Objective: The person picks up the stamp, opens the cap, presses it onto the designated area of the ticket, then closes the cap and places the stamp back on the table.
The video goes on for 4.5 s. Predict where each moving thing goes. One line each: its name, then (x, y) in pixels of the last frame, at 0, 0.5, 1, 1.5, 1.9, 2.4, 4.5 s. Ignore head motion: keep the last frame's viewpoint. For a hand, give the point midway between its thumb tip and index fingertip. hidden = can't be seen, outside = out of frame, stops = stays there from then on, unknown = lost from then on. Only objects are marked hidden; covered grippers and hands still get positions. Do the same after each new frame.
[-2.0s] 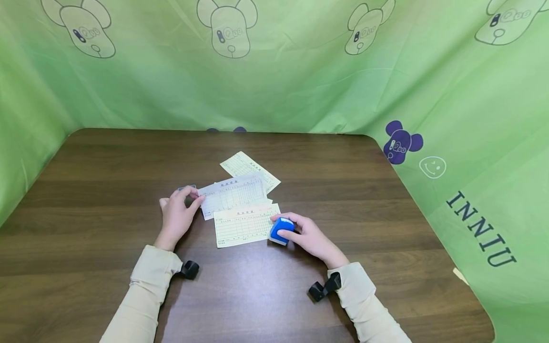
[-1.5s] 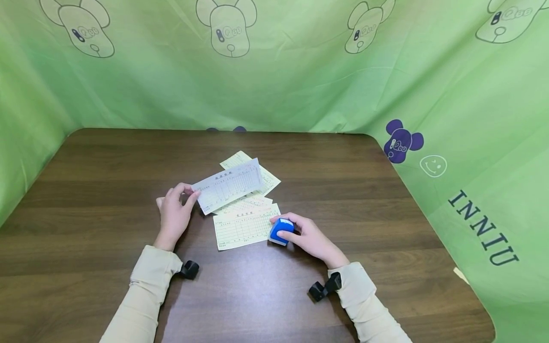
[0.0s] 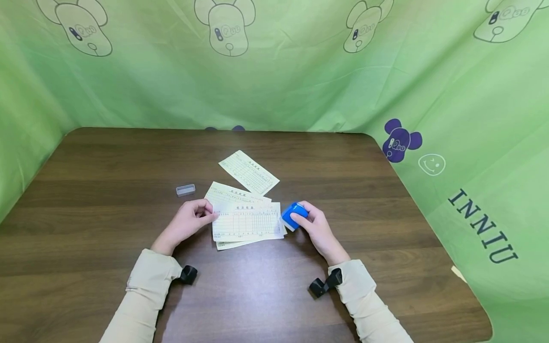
blue stamp: (294, 216) (293, 216) (292, 216) (289, 219) (286, 222) (279, 227) (273, 237)
white ticket with blue print: (247, 221) (247, 230) stops
left hand: (229, 217) (227, 224) (223, 228) (252, 227) (256, 229) (254, 234) unknown
right hand: (305, 213) (304, 213) (302, 215) (299, 216) (296, 219) (290, 227) (283, 237)

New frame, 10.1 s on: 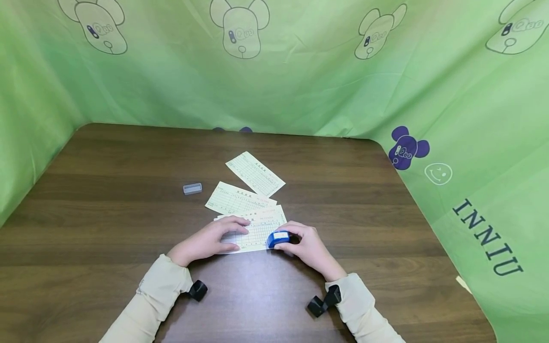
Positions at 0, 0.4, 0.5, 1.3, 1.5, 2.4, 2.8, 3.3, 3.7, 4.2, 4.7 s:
blue stamp: (278, 239) (282, 233) (283, 232) (285, 228) stops
right hand: (288, 240) (293, 234) (294, 233) (297, 229) stops

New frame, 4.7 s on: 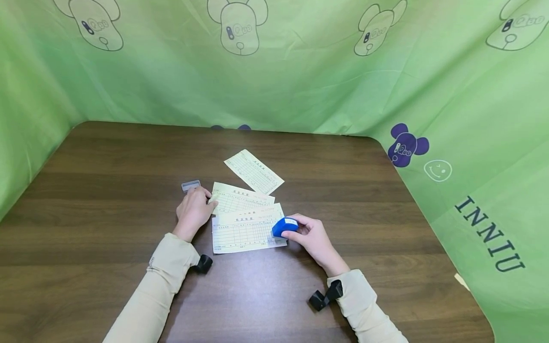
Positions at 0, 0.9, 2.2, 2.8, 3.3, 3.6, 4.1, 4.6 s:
pale green ticket: (241, 199) (238, 196) (230, 181) (238, 187) (240, 191) (240, 193) (239, 198) (241, 205)
left hand: (228, 200) (224, 191) (215, 184) (224, 190) (226, 194) (226, 197) (224, 201) (226, 208)

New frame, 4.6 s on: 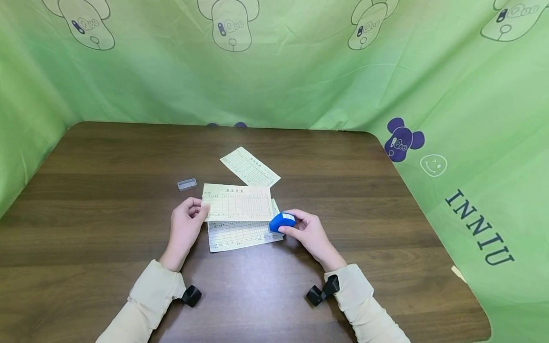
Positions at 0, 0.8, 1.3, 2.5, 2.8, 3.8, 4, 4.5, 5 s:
pale green ticket: (238, 203) (242, 212) (244, 219) (243, 239) (241, 243) stops
left hand: (222, 206) (226, 215) (228, 224) (224, 245) (221, 250) (245, 245) (247, 245) (247, 247) (246, 251)

